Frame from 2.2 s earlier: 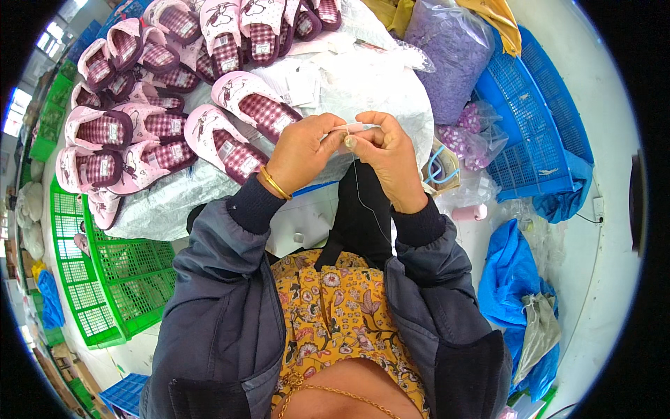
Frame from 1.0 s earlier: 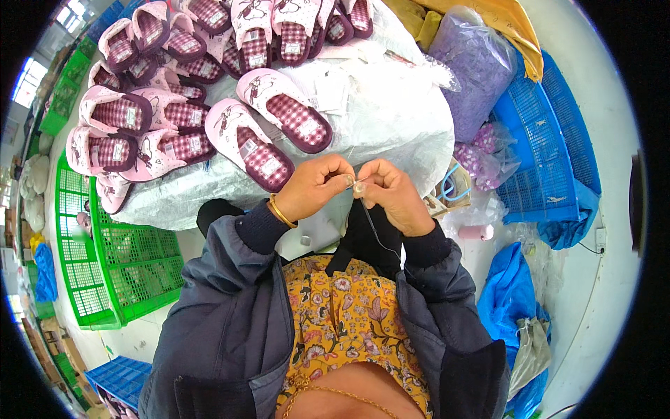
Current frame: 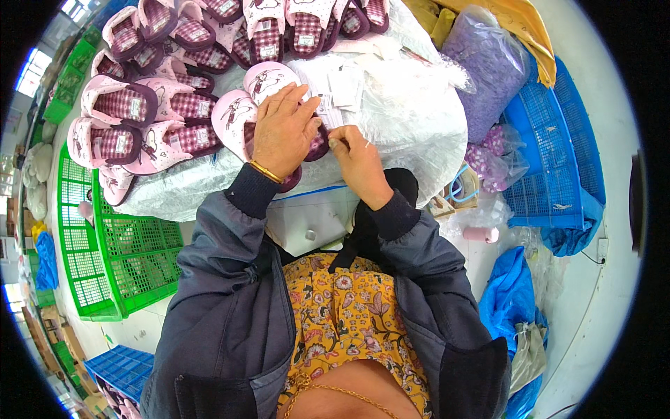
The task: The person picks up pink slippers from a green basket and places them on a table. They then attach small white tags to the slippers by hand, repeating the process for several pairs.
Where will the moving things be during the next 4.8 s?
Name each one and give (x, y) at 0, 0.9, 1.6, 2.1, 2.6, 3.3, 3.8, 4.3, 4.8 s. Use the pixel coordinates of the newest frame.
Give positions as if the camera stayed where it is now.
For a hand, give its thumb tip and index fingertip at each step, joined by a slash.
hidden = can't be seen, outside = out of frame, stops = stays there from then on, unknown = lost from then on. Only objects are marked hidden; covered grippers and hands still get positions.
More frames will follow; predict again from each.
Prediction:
folded white paper tag: hidden hidden (356, 197) (364, 195) (375, 214) (369, 231) (362, 226) hidden hidden
long white barcode tag: (330, 111) (330, 111) (349, 134) (362, 136) (398, 186) (373, 191) (371, 181) (361, 187) (356, 206)
thin white tag string: hidden hidden (372, 183) (388, 205) (405, 230) (402, 226) (379, 225) hidden hidden
left hand: (315, 122)/(316, 102) (316, 124)/(316, 111) (317, 122)/(317, 112) (349, 152)/(351, 130) (350, 165)/(349, 153) (357, 187)/(353, 173) (355, 197)/(354, 178) (352, 199)/(353, 181) (352, 198)/(351, 186)
right hand: (337, 140)/(340, 136) (337, 129)/(347, 135) (367, 148)/(369, 157) (376, 146)/(377, 156) (434, 210)/(431, 216) (413, 197)/(407, 188) (377, 191)/(377, 191) (361, 205)/(371, 183) (366, 207)/(366, 199)

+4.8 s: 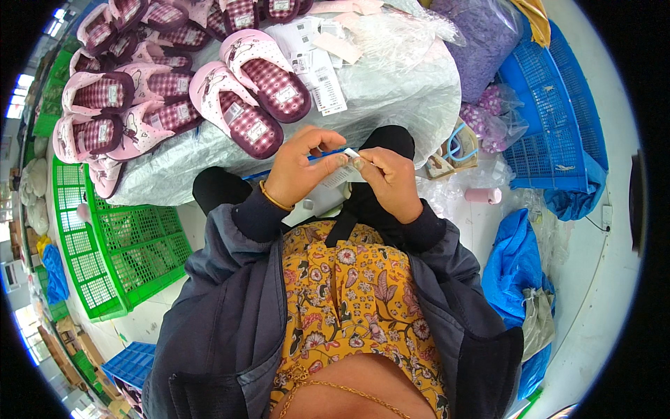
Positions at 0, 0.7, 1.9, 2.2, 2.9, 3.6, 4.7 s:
folded white paper tag: hidden (359, 176) hidden hidden hidden hidden (355, 135)
long white barcode tag: (344, 162) (334, 160) (341, 171) (342, 158) (365, 125) (359, 134) (338, 137)
thin white tag string: hidden (356, 158) (344, 180) hidden hidden (371, 146) hidden
small white label: hidden hidden hidden hidden hidden (317, 23) (316, 50)
left hand: (340, 156)/(339, 143) (330, 141)/(330, 142) (337, 165)/(337, 167) (336, 156)/(331, 156) (318, 35)/(316, 23) (316, 14)/(303, 20) (301, 57)/(291, 56)
right hand: (357, 165)/(356, 157) (366, 154)/(361, 137) (342, 173)/(349, 171) (344, 168)/(347, 157) (370, 144)/(375, 139) (376, 148)/(379, 144) (329, 70)/(339, 45)

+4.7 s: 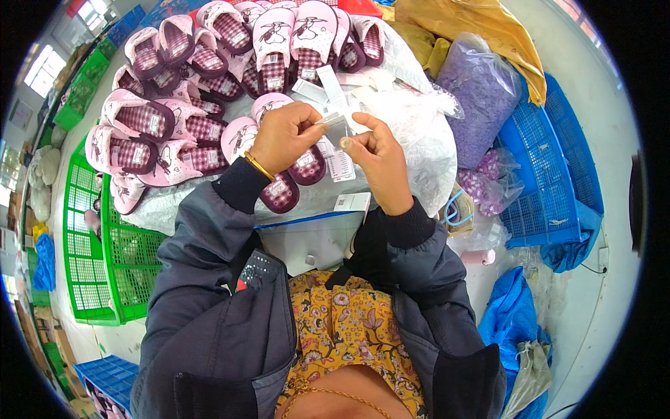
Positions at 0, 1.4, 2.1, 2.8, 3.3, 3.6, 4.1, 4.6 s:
folded white paper tag: (360, 201) (339, 196) (342, 202) (350, 202) (366, 207) (365, 203) (355, 199) (348, 194)
long white barcode tag: (347, 202) (324, 201) (329, 205) (339, 210) (350, 212) (352, 211) (346, 214) (337, 207)
thin white tag string: hidden hidden (340, 183) (352, 189) (364, 190) (366, 187) hidden hidden
small white label: (335, 125) (328, 138) (337, 171) hidden hidden hidden hidden hidden
small white printed tag: hidden hidden hidden hidden hidden (323, 97) (348, 138) (328, 117)
left hand: (323, 129)/(315, 127) (319, 136)/(317, 134) (331, 165)/(334, 171) (332, 141)/(331, 128) (320, 126)/(321, 118) (326, 95)/(321, 94) (339, 127)/(340, 125) (324, 111)/(328, 94)
right hand: (344, 144)/(354, 121) (334, 142)/(336, 128) (338, 178)/(343, 172) (354, 192)/(353, 188) (365, 188)/(365, 186) (367, 183)/(367, 180) (351, 159)/(359, 143) (354, 156)/(361, 143)

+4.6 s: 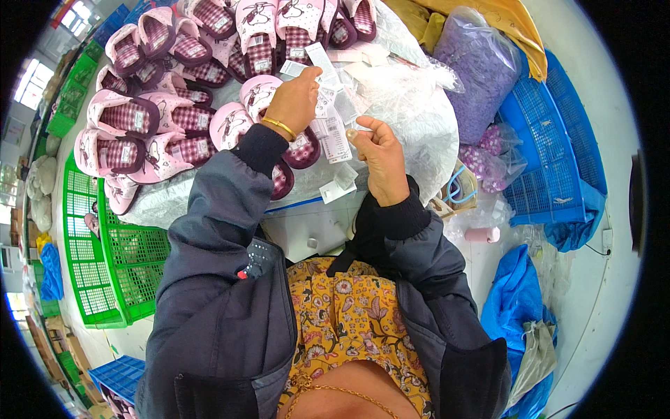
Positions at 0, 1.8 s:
folded white paper tag: (345, 176) (328, 194)
small white printed tag: (319, 96) (338, 167)
left hand: (315, 91)/(318, 73) (322, 155)/(322, 153)
right hand: (349, 135)/(356, 122) (341, 173)/(339, 155)

